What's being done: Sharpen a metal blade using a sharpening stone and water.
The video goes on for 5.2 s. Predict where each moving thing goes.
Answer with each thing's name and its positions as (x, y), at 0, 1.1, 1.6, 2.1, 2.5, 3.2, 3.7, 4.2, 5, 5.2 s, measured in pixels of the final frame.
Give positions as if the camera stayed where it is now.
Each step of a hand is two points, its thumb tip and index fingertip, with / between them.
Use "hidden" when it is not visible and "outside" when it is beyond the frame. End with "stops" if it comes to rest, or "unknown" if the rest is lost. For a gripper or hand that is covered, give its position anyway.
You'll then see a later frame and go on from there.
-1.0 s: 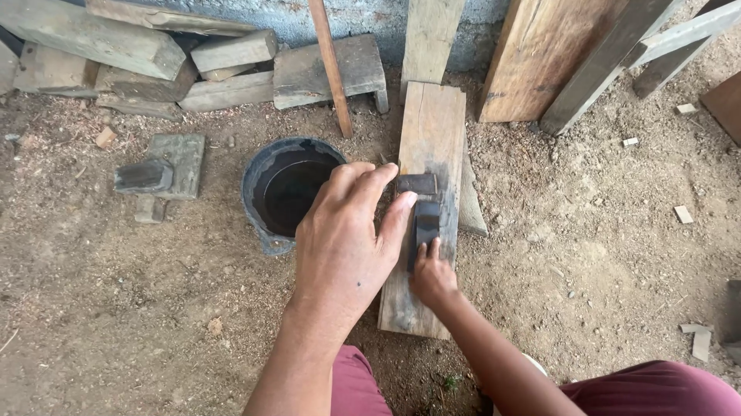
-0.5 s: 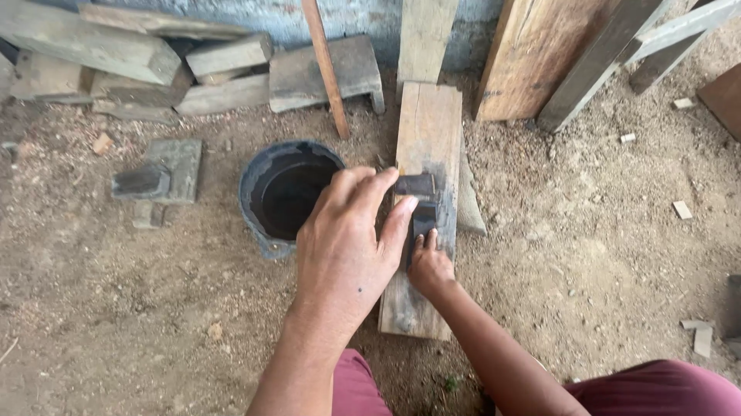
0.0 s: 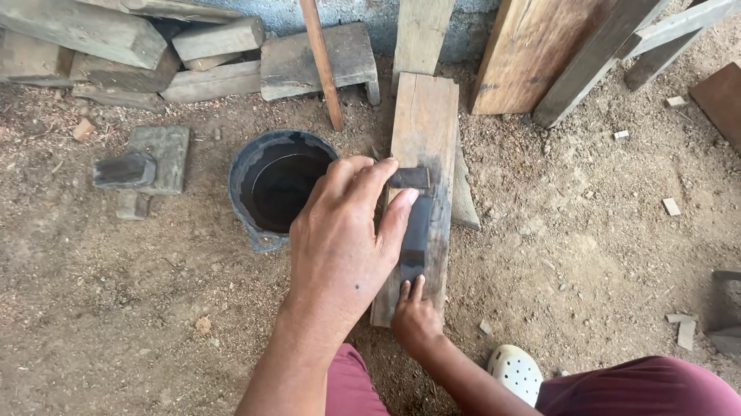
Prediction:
flat dark metal blade: (412, 268) (421, 239) (426, 228) (424, 235) (421, 251) (424, 217) (423, 215) (415, 267) (431, 226) (427, 242)
right hand: (413, 303)/(405, 277) (418, 276)/(416, 248) (418, 263)/(423, 234) (415, 274)/(420, 243) (419, 281)/(417, 255) (413, 260)/(425, 231) (413, 260)/(426, 236) (409, 306)/(416, 275) (420, 269)/(431, 242) (421, 283)/(426, 249)

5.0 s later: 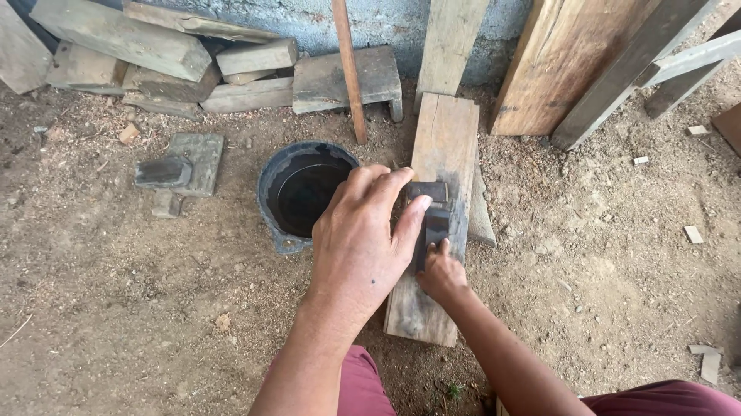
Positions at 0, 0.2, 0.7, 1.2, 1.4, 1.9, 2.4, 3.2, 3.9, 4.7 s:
flat dark metal blade: (437, 233) (433, 249) (435, 239) (434, 231) (440, 237) (429, 261) (432, 238) (433, 242) (431, 226) (436, 227)
right hand: (425, 276)/(436, 249) (425, 289)/(431, 256) (427, 280)/(433, 258) (425, 272)/(434, 253) (433, 279)/(439, 253) (420, 303)/(426, 271) (422, 277)/(431, 246) (426, 281)/(435, 258) (427, 266)/(433, 255) (435, 266)/(435, 237)

